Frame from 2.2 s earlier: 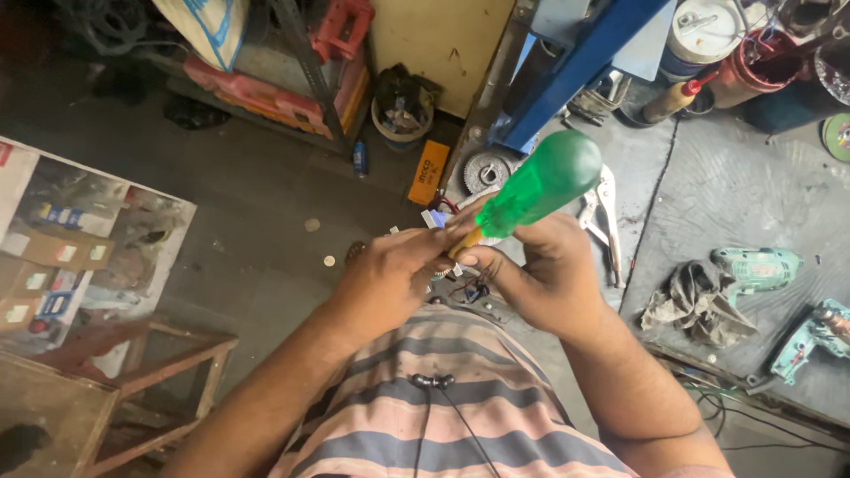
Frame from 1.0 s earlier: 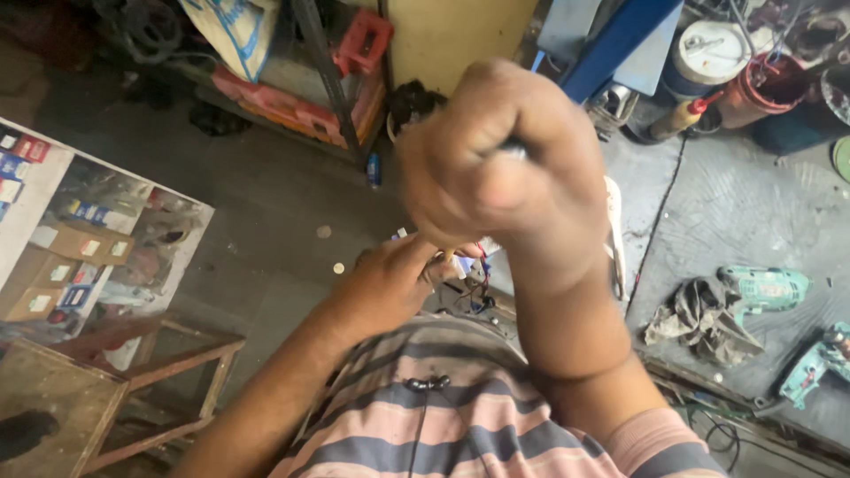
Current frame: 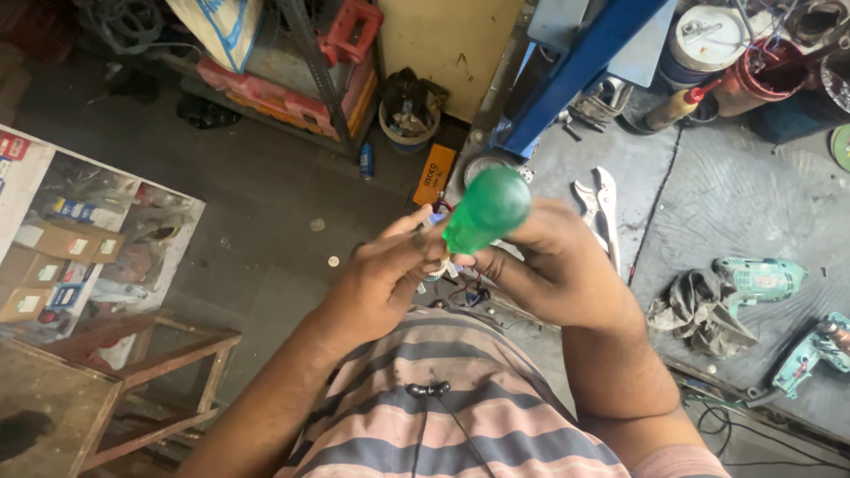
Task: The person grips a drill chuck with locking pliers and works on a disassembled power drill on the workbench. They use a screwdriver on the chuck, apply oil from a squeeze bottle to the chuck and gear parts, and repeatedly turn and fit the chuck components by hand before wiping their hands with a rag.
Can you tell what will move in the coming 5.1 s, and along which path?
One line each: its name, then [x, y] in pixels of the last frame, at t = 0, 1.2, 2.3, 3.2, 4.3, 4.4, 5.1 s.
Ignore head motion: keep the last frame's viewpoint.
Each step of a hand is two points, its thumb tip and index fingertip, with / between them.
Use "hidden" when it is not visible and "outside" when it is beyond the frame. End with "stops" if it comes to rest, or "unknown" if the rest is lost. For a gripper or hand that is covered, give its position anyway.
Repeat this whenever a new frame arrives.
green-handled screwdriver with yellow shaft: [462, 234] [483, 231] [498, 235] [477, 252] [507, 235] [543, 212] [637, 214]
metal drill chuck: hidden hidden hidden hidden hidden [426, 265] [427, 328]
left hand: [436, 264]/[447, 234] [427, 290]/[402, 235] [448, 274]/[428, 227] [455, 273]/[421, 223] [453, 277]/[427, 232] [453, 279]/[430, 224] [432, 293]/[463, 304]
right hand: [454, 267]/[449, 237] [461, 261]/[436, 247] [447, 284]/[426, 238] [442, 284]/[419, 243] [439, 292]/[425, 230] [443, 290]/[435, 217] [662, 205]/[619, 203]

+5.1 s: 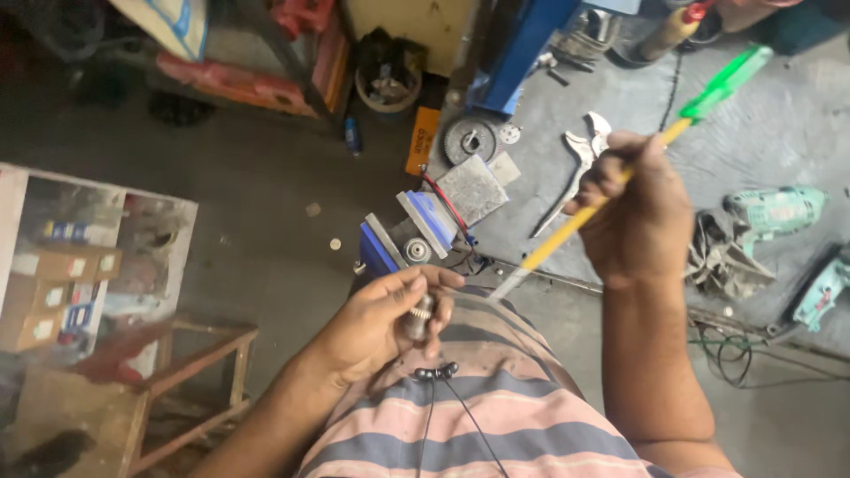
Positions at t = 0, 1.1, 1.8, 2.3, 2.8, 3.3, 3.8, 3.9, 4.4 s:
green-handled screwdriver with yellow shaft: [630, 173] [810, 339] [824, 259] [754, 253] [735, 260] [759, 151] [700, 175] stops
metal drill chuck: [420, 317] [740, 318] [790, 252] [758, 263] [728, 269] [715, 236] [688, 249] [691, 248] [684, 255]
left hand: [420, 281]/[455, 287] [669, 260]/[686, 260] [802, 270]/[792, 239] [768, 265]/[738, 258] [713, 249]/[696, 267] [703, 246]/[700, 222] [673, 229]/[650, 253] [682, 234]/[656, 247] [687, 255]/[672, 239]
right hand: [661, 151]/[612, 155] [767, 322]/[751, 316] [803, 265]/[788, 245] [757, 275]/[746, 253] [733, 290]/[751, 257] [749, 184]/[761, 162] [705, 268]/[719, 235] [699, 267]/[709, 237] [688, 269]/[690, 249]

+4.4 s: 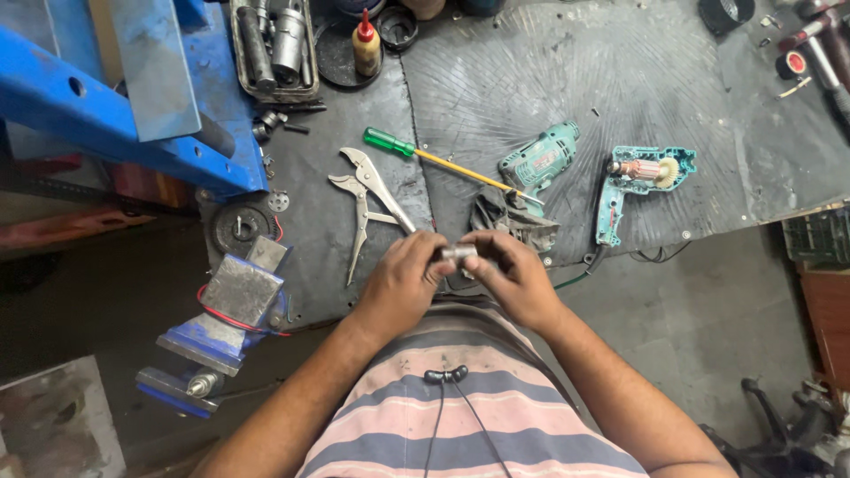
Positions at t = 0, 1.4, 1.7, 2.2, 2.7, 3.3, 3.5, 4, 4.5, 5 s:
metal drill chuck: [457, 255] outside [840, 165] [846, 159] [750, 147] [631, 244] [609, 227] [594, 228] stops
oil squeeze bottle with red nozzle: [367, 46] [367, 46] [367, 46] [367, 46] [367, 46] [470, 108] [543, 201] [593, 215] stops
left hand: [451, 260]/[441, 246] [519, 213]/[510, 209] [538, 220]/[529, 214] [545, 218]/[538, 212] [406, 67]/[355, 29] [485, 107]/[485, 67] [548, 210]/[561, 172] [592, 226]/[613, 199] [601, 231]/[621, 202] [602, 225]/[619, 201]
right hand: [467, 265]/[464, 243] outside [805, 149]/[832, 145] [810, 149]/[838, 136] [746, 166]/[749, 152] [627, 259]/[632, 226] [614, 250]/[610, 220] [609, 248]/[595, 221] [595, 252]/[596, 223] [595, 249]/[601, 218]

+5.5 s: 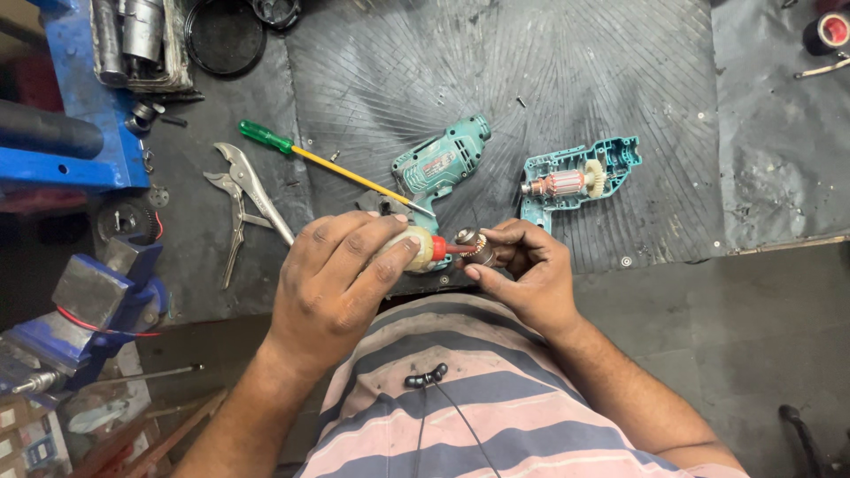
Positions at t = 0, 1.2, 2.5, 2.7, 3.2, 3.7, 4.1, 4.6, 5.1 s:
right hand: [475, 271]/[484, 236] [485, 258]/[485, 228] [488, 262]/[497, 229] [491, 260]/[495, 231] [501, 254]/[489, 229] [492, 260]/[482, 228] [500, 253]/[479, 229] [516, 247]/[474, 238] [509, 251]/[475, 233]

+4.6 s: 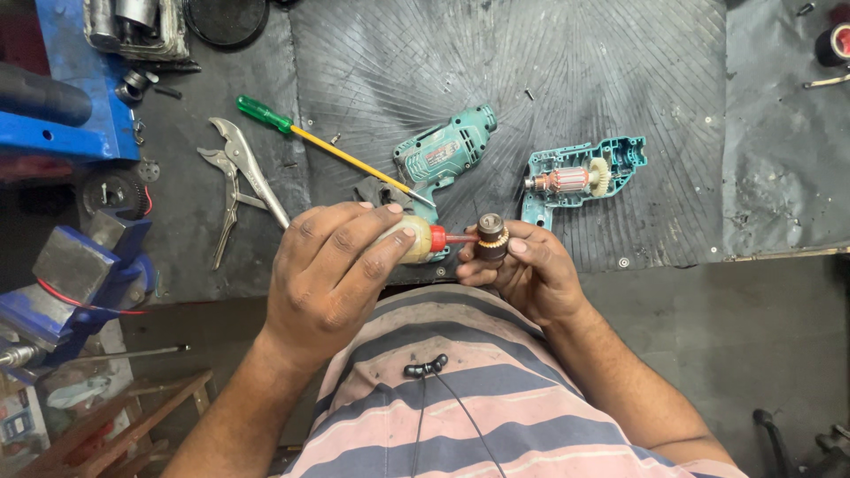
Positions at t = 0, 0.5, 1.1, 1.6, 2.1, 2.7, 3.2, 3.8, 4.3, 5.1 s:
metal drill chuck: [491, 238] [490, 236] [483, 239] [480, 230] [473, 236] [469, 240] [458, 241] [462, 227] [471, 229] [422, 242]
oil squeeze bottle with red nozzle: [409, 239] [410, 242] [412, 245] [406, 233] [413, 235] [413, 253] [393, 237] [310, 162] [259, 73] [262, 78]
left hand: [390, 252]/[406, 231] [392, 256]/[407, 236] [402, 259]/[415, 241] [395, 250]/[409, 227] [402, 253]/[417, 231] [397, 279]/[411, 256] [373, 275]/[384, 251] [327, 179]/[288, 140] [277, 67]/[237, 32] [410, 249]/[397, 242]
right hand: [517, 242]/[474, 231] [510, 246]/[476, 226] [484, 259]/[482, 219] [483, 252]/[484, 212] [486, 252]/[470, 218] [479, 254]/[471, 218] [468, 258]/[467, 224] [462, 252]/[476, 213] [471, 253]/[485, 214] [439, 256]/[433, 222]

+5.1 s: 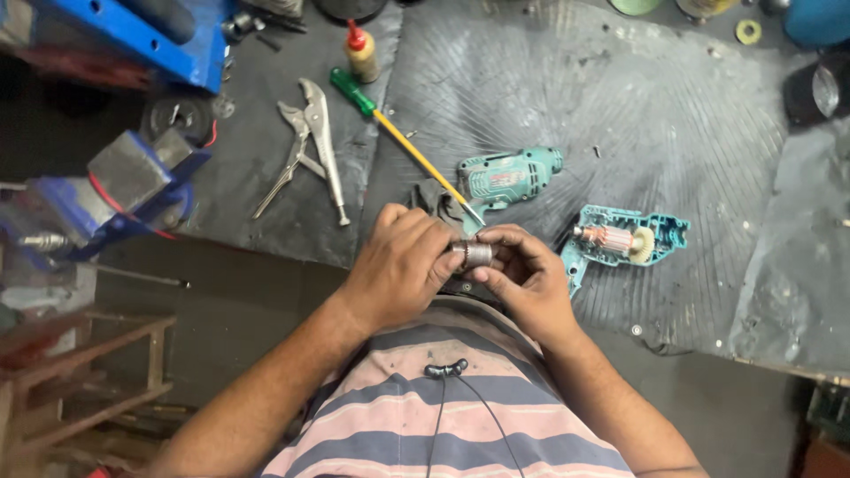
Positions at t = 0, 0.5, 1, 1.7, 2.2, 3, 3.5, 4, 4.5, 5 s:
metal drill chuck: [473, 254] [430, 262] [328, 310] [268, 386] [318, 346] [454, 270] [467, 262] [459, 267] [465, 270] [463, 282]
left hand: [464, 256]/[453, 246] [419, 276]/[409, 255] [312, 331]/[296, 309] [231, 400]/[227, 382] [297, 358]/[297, 336] [440, 248]/[441, 264] [444, 275]/[445, 254] [440, 257]/[440, 256] [442, 285]/[437, 256] [448, 283]/[443, 269]
right hand: [482, 271]/[485, 238] [446, 273]/[445, 244] [350, 322]/[348, 291] [292, 369]/[290, 350] [335, 358]/[338, 330] [464, 292]/[469, 264] [484, 268]/[476, 244] [463, 288]/[470, 252] [474, 289]/[478, 256] [471, 298]/[475, 265]

